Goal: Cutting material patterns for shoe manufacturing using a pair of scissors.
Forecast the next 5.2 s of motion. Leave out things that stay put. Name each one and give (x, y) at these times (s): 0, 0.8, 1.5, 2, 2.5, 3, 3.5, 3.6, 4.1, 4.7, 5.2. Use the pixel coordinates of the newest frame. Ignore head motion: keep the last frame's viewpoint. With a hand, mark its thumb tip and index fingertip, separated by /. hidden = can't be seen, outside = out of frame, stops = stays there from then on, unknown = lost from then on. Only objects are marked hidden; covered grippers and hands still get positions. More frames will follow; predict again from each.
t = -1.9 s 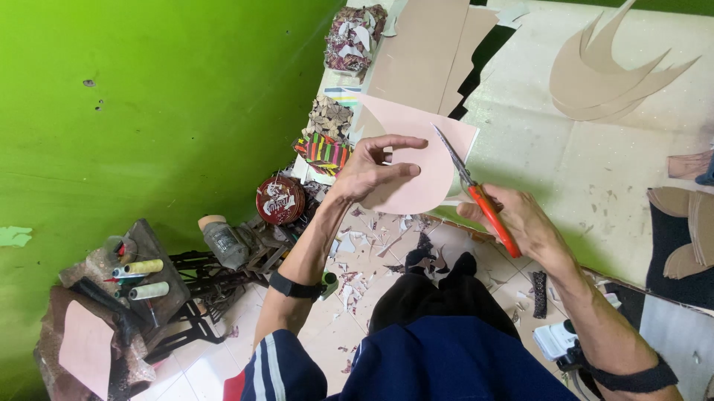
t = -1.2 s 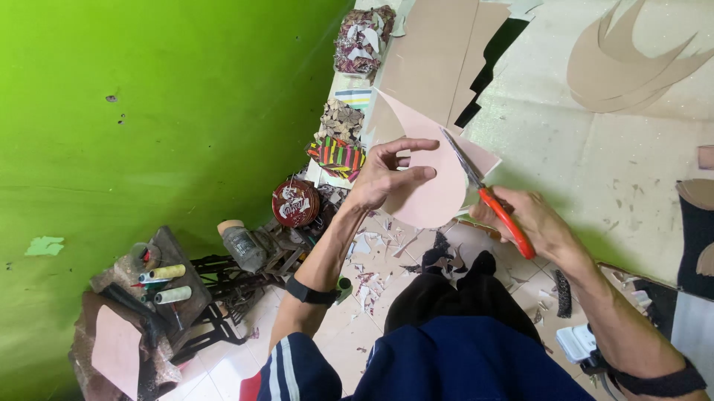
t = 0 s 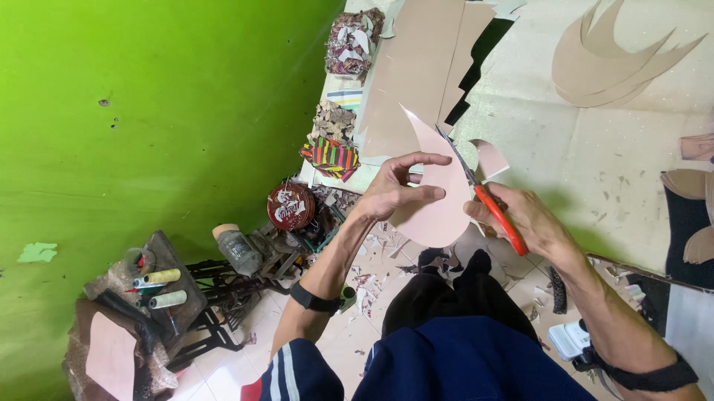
orange-handled scissors: (477, 187) (524, 159) (617, 124) (475, 209) (464, 234) (491, 249) (490, 222) (497, 210) (484, 218) (450, 268) (453, 312)
curved beige leather piece: (433, 195) (456, 200) (572, 101) (572, 101) (572, 101) (572, 101) (572, 101) (572, 101) (572, 101) hidden hidden
thin beige leather offcut: (490, 159) (492, 238) (466, 214) (452, 232) hidden hidden hidden hidden hidden hidden hidden
long beige leather sheet: (413, 69) (413, 69) (413, 69) (413, 69) (413, 69) (365, 85) (390, 68) (396, 89) (422, 158) (395, 214) (425, 232)
left hand: (439, 198)/(448, 164) (451, 208)/(459, 136) (421, 204)/(419, 179) (422, 221)/(426, 217) (370, 178)/(367, 166) (367, 162)/(337, 136) (375, 120)/(372, 103) (383, 140)/(388, 116) (395, 231)/(382, 201) (410, 268)/(413, 262) (441, 273)/(439, 263)
right hand: (465, 209)/(484, 216) (490, 195)/(507, 189) (584, 144)/(597, 139) (472, 229)/(484, 222) (463, 253)/(467, 238) (476, 271)/(494, 264) (468, 241)/(491, 236) (471, 225)/(489, 224) (457, 239)/(472, 235) (439, 273)/(444, 284) (448, 309)/(442, 324)

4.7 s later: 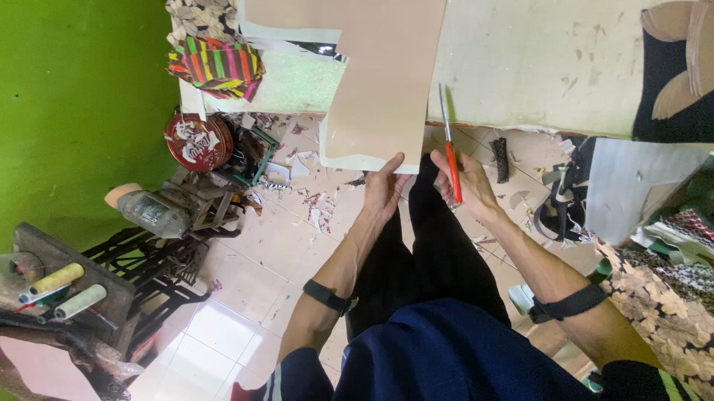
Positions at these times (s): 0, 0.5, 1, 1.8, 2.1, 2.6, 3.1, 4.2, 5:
orange-handled scissors: (450, 144) (460, 195) (458, 196) (461, 195) (462, 195) (456, 199) (445, 186) (428, 183) (418, 179)
long beige leather sheet: (385, 67) (411, 82) (415, 89) (419, 87) (419, 87) (409, 90) stops
left hand: (399, 157)/(399, 149) (437, 153)/(431, 142) (439, 151)/(433, 139) (444, 154)/(435, 140) (444, 156)/(435, 143) (432, 147)/(426, 141) (426, 158)/(417, 145) (401, 165)/(395, 154) (387, 170)/(380, 157)
right hand: (438, 154)/(442, 165) (457, 193)/(446, 211) (448, 202)/(448, 210) (451, 203)/(452, 207) (450, 201)/(457, 220) (442, 207)/(454, 228) (435, 192)/(438, 208) (419, 185)/(424, 208) (408, 182)/(414, 204)

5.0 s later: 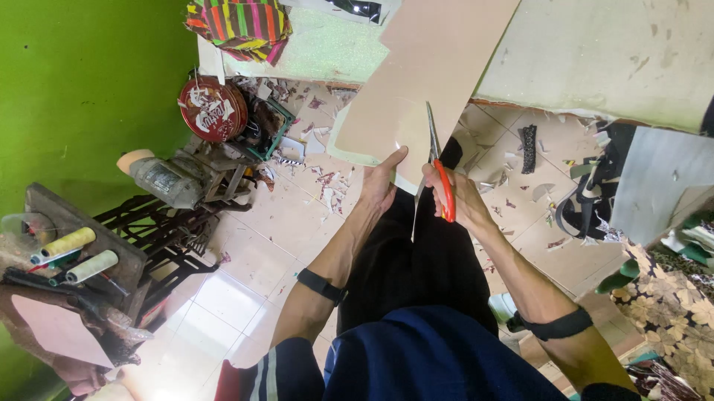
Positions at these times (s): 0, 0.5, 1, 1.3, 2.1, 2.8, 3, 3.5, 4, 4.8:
orange-handled scissors: (437, 162) (429, 163) (422, 167) (408, 160) (403, 159) (383, 149) (387, 150) (404, 148) (386, 143) (391, 148)
long beige leather sheet: (433, 67) (433, 64) (431, 53) (435, 46) (438, 43) (434, 29) (429, 21) (440, 25) (434, 24) (432, 16)
rounded beige leather piece with white edge: hidden (369, 136) (357, 131) (346, 138) (330, 137) (315, 135) (311, 134) (315, 134) (317, 143) (322, 163)
left hand: (403, 151)/(396, 137) (393, 156)/(387, 143) (372, 148)/(367, 136) (364, 156)/(357, 141) (346, 151)/(339, 134) (333, 159)/(328, 138) (327, 160)/(322, 139) (319, 160)/(314, 127) (323, 171)/(317, 131) (300, 140)/(316, 128)
right hand: (427, 164)/(431, 189) (422, 168)/(430, 193) (416, 173)/(424, 198) (397, 169)/(404, 187) (391, 174)/(412, 188) (373, 165)/(392, 172) (378, 168)/(396, 171) (401, 175)/(419, 172) (380, 173)/(401, 165) (389, 183)/(422, 166)

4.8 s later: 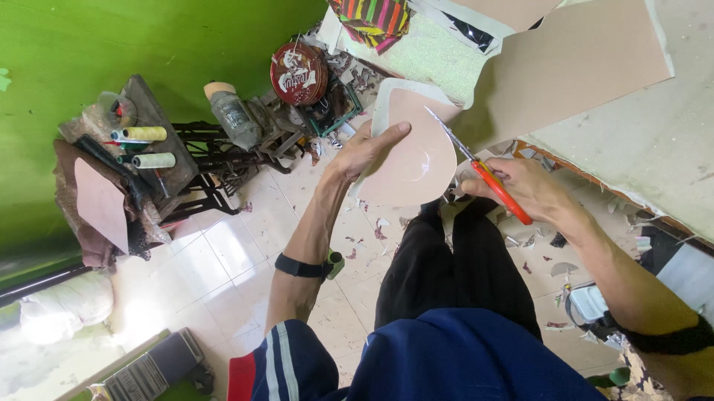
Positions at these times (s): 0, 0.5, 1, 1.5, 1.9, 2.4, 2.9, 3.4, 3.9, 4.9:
orange-handled scissors: (475, 164) (476, 157) (462, 159) (461, 160) (478, 136) outside (652, 131) (610, 167) (511, 219) (507, 221)
long beige leather sheet: (563, 69) (561, 67) (550, 70) (564, 71) (547, 64) (547, 64) (541, 81) (483, 79) (475, 87) (470, 92)
rounded beige leather piece with white edge: (411, 154) (411, 161) (410, 176) (412, 189) (426, 182) outside outside outside hidden hidden
left hand: (403, 127)/(414, 122) (407, 131)/(415, 122) (409, 131)/(420, 143) (417, 142)/(423, 154) (413, 135)/(420, 142) (408, 153)/(402, 139) (446, 166)/(458, 135) (471, 163)/(463, 115) (491, 174)/(475, 122) (490, 171)/(468, 113)
right hand: (464, 192)/(494, 189) (468, 182)/(499, 188) (454, 185)/(479, 184) (453, 183)/(477, 183) (463, 178)/(477, 163) outside (617, 156)/(634, 143) (576, 180)/(586, 183) (500, 227)/(498, 235) (487, 233)/(498, 243)

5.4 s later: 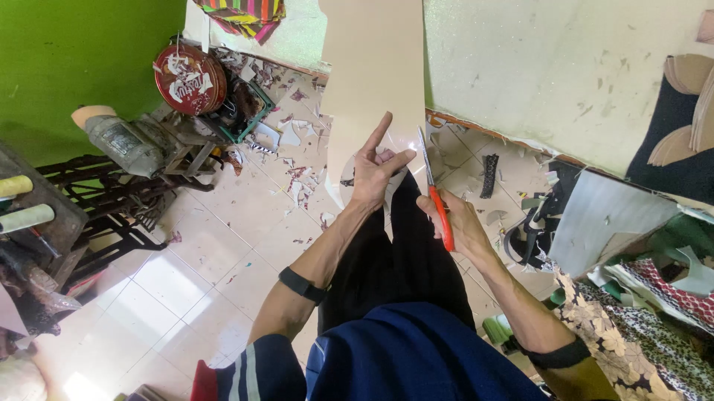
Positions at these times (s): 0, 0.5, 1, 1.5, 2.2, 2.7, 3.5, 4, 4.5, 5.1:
orange-handled scissors: (433, 187) (428, 196) (418, 192) (413, 187) (398, 183) (387, 190) (379, 191) (385, 192) (388, 190) (396, 163)
long beige leather sheet: (376, 72) (375, 85) (375, 87) (375, 83) (381, 82) (382, 81) (414, 85) (428, 93) (425, 97) (437, 81)
crescent beige leather piece: hidden hidden hidden hidden hidden (334, 161) (334, 159) (333, 155) (332, 149) (336, 124)
left hand: (412, 157)/(390, 114) (403, 167)/(385, 129) (394, 162)/(374, 129) (390, 162)/(372, 128) (380, 165)/(363, 135) (357, 161)/(338, 135) (360, 171)/(344, 141) (358, 171)/(342, 137) (346, 159)/(339, 132) (352, 139)/(346, 106)
right hand: (420, 197)/(425, 205) (415, 206)/(424, 223) (405, 200)/(418, 218) (400, 195)/(412, 214) (385, 187)/(392, 205) (379, 200)/(387, 215) (371, 194)/(370, 212) (375, 200)/(380, 208) (376, 201)/(388, 215) (391, 170)/(389, 189)

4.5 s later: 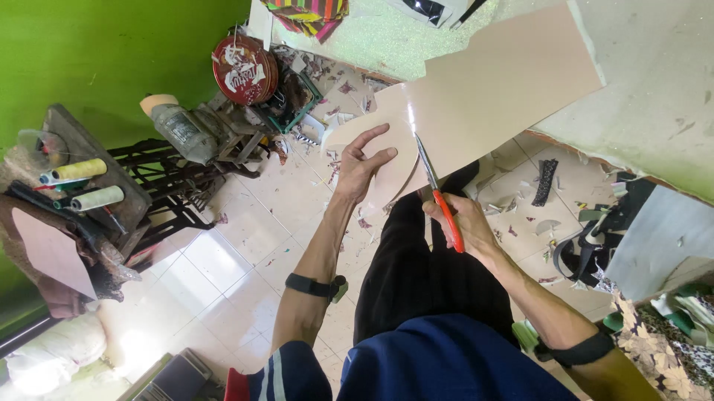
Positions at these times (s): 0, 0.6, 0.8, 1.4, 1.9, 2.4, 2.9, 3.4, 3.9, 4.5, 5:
orange-handled scissors: (436, 192) (448, 164) (450, 157) (470, 149) (480, 119) (506, 112) (503, 96) (506, 91) (498, 78) (530, 61) (488, 90)
long beige leather sheet: (485, 95) (494, 81) (500, 74) (517, 46) (544, 27) (543, 34) (560, 15) (546, 19) (555, 14) (531, 22) (531, 22)
crescent beige leather piece: (379, 145) (387, 121) (394, 116) (403, 103) (414, 82) (422, 64) (432, 55) (430, 44) (443, 41) (447, 49) (446, 85)
left hand: (393, 156)/(387, 127) (404, 137)/(399, 102) (409, 130)/(404, 94) (416, 116)/(417, 73) (430, 102)/(435, 52) (432, 90)/(449, 37) (436, 74)/(446, 29) (437, 70)/(448, 22) (447, 53)/(459, 0) (445, 70)/(468, 42) (452, 82)/(472, 34)
right hand: (424, 203)/(433, 216) (444, 172)/(437, 191) (441, 166)/(445, 185) (460, 166)/(458, 175) (480, 137)/(469, 154) (496, 139)/(491, 150) (490, 126)/(502, 133) (493, 127)/(524, 138) (492, 105)/(501, 119) (536, 117)/(512, 88) (480, 116)/(475, 111)

